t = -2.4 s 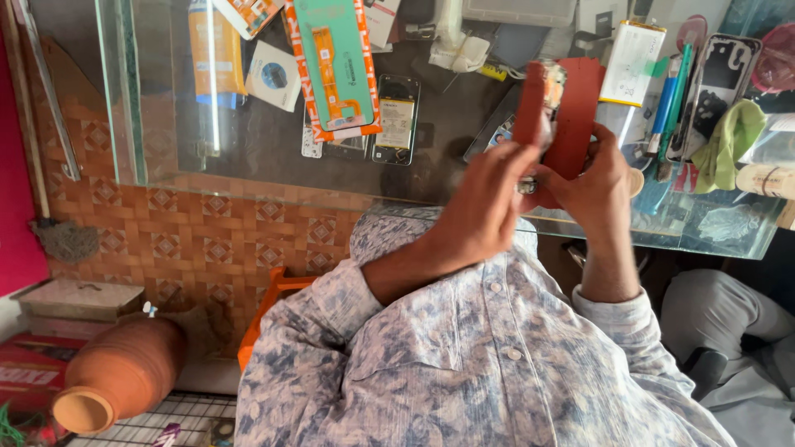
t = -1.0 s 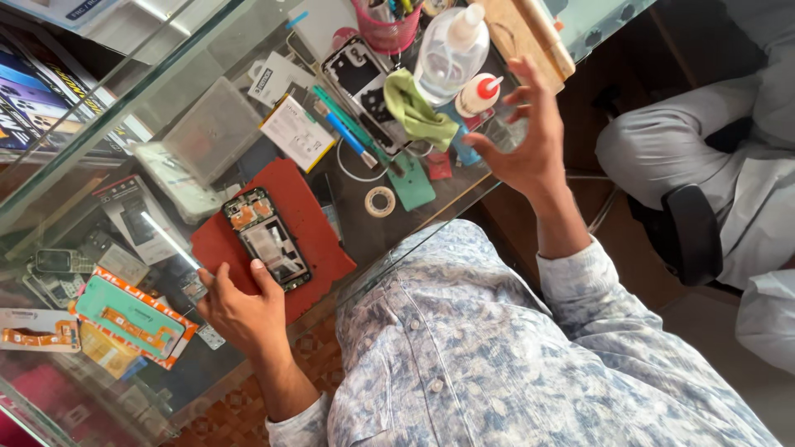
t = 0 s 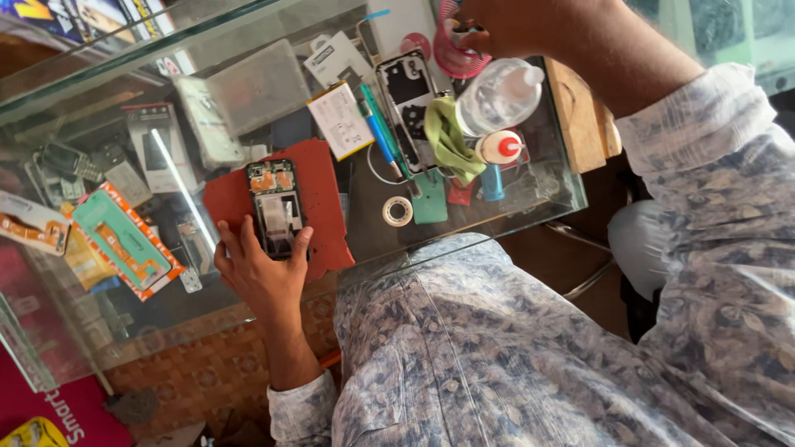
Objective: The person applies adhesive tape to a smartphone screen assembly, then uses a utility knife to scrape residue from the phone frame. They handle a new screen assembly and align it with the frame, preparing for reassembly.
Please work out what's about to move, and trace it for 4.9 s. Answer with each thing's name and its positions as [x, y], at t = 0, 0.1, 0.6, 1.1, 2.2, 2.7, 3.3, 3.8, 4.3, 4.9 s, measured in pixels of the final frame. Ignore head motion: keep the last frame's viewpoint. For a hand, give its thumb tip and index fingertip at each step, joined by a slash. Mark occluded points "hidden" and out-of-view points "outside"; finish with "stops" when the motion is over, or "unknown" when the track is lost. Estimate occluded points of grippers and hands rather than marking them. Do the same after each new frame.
opened smartphone frame: [277, 209] [279, 206] [274, 206] [230, 232] [230, 232] [230, 232] [230, 232] [230, 232] [230, 232] [216, 236]
yellow glue tube: hidden hidden hidden hidden [292, 275] [288, 265] [302, 267] [334, 240] [421, 179] [361, 193]
small white glue cap: hidden hidden hidden hidden [248, 235] hidden hidden hidden [357, 203] [362, 202]
left hand: [310, 229]/[248, 221] [313, 233]/[250, 223] [310, 229]/[250, 222] [293, 255]/[246, 226] [286, 249]/[303, 242] [285, 240]/[299, 224] [275, 269]/[267, 247] [302, 264]/[293, 249] [375, 210]/[359, 196] [263, 191]/[248, 185]

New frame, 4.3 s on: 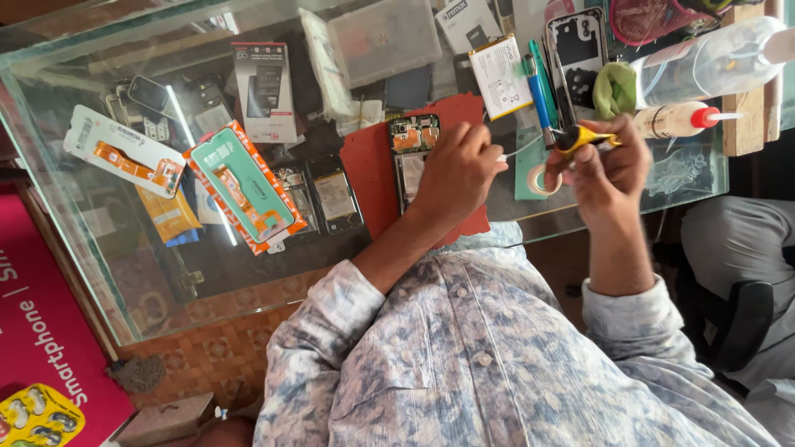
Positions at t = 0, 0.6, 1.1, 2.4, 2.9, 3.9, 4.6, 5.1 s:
opened smartphone frame: [415, 161] [387, 168] [385, 179] [385, 181] [384, 182] [391, 161] stops
yellow glue tube: [584, 139] [507, 148] [420, 135] [418, 137] [419, 137] [426, 121] [416, 121] [417, 124]
left hand: [506, 170]/[492, 153] [392, 134]/[375, 127] [379, 148]/[376, 145] [381, 152]/[382, 149] [381, 153]/[382, 145] [378, 128]/[374, 102] stops
right hand: [585, 149]/[588, 135] [504, 156]/[500, 142] [414, 142]/[426, 126] [413, 144]/[422, 132] [415, 144]/[423, 134] [423, 128]/[426, 110] [414, 127]/[417, 108] [417, 131]/[418, 115]

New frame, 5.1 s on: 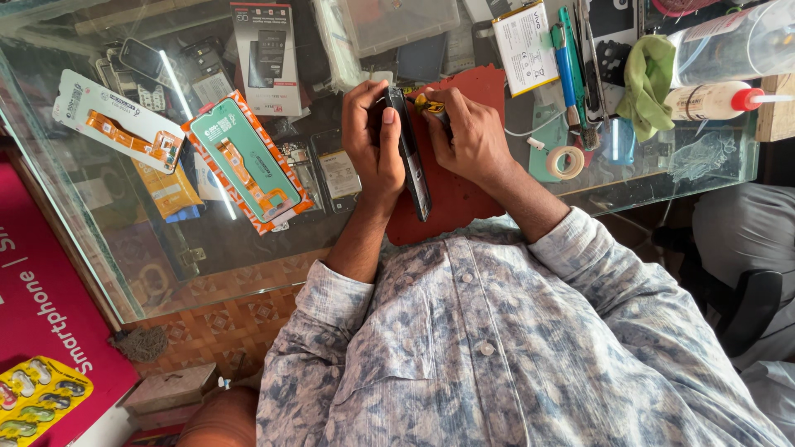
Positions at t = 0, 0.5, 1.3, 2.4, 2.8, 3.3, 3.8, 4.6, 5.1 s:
yellow glue tube: [431, 107] [433, 113] [437, 125] [442, 146] [442, 152] [444, 161] [448, 170] [450, 181] [451, 189]
right hand: [430, 115]/[432, 97] [432, 120]/[435, 104] [438, 132]/[439, 114] [440, 152]/[443, 133] [440, 160]/[444, 143] [443, 168]/[448, 151] [448, 178]/[448, 157] [453, 189]/[451, 167] [455, 199]/[452, 176]

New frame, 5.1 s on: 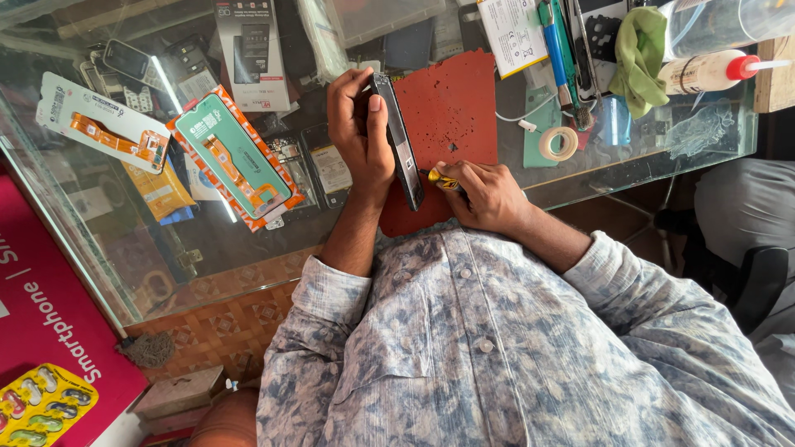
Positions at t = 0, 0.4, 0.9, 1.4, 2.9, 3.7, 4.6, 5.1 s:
yellow glue tube: [443, 181] [445, 188] [448, 193] [448, 197] [454, 122] [452, 124] [452, 128] [451, 133]
left hand: [375, 100]/[371, 73] [374, 99]/[372, 73] [373, 98]/[370, 72] [372, 96]/[371, 72] [401, 167]/[387, 162] [406, 169]/[397, 163] stops
right hand: [448, 191]/[444, 168] [447, 197]/[446, 176] [449, 202]/[447, 182] [451, 207]/[447, 186] [446, 130]/[459, 113] [445, 133]/[456, 115] [445, 136]/[456, 121] [446, 142]/[457, 127]

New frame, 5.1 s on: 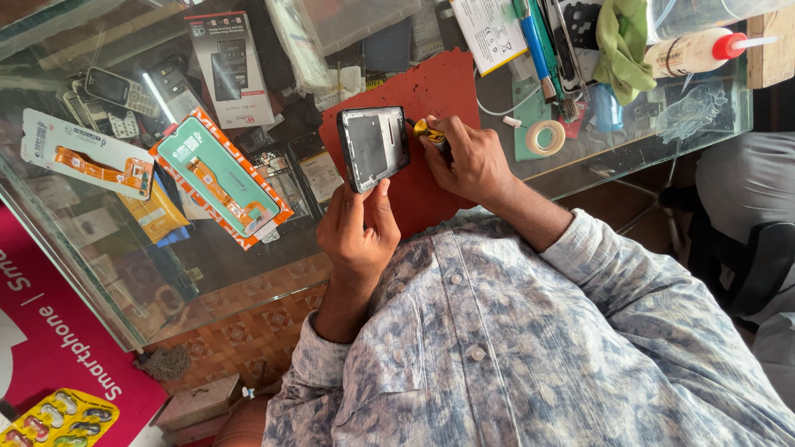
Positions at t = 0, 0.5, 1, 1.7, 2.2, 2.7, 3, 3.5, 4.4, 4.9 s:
opened smartphone frame: [374, 147] [373, 147] [373, 148] [374, 149] [373, 149] [372, 149] [354, 144] [360, 164] [386, 144] [388, 145]
yellow glue tube: [430, 133] [432, 139] [432, 150] [434, 161] [436, 170] [438, 176] [466, 161] [437, 200] [441, 97] [408, 92]
left hand: [384, 178]/[370, 172] [385, 179]/[371, 171] [384, 178]/[371, 173] [384, 180]/[372, 173] [384, 180]/[370, 172] [383, 180]/[369, 170] [363, 179]/[327, 163] [249, 199]/[307, 161] [376, 148]/[372, 144] [378, 148]/[359, 99]
right hand: [425, 143]/[435, 126] [427, 150]/[435, 132] [429, 160]/[437, 142] [431, 170]/[443, 157] [433, 180]/[443, 166] [435, 186]/[445, 171] [457, 163]/[462, 162] [437, 202]/[427, 201] [435, 104]/[446, 97] [400, 101]/[410, 82]

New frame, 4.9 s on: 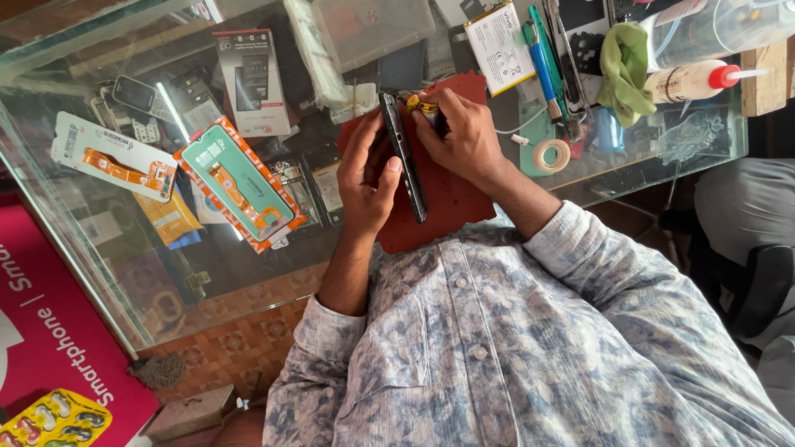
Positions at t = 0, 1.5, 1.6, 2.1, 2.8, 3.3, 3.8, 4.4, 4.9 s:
yellow glue tube: [424, 108] [423, 121] [423, 121] [425, 128] [427, 139] [431, 150] [434, 161] [439, 175] [442, 184]
right hand: [416, 116]/[426, 98] [419, 127]/[428, 114] [419, 129]/[429, 115] [422, 136]/[428, 121] [424, 148]/[431, 134] [427, 157]/[437, 147] [431, 170]/[439, 158] [436, 183]/[441, 169] [440, 192]/[444, 178]

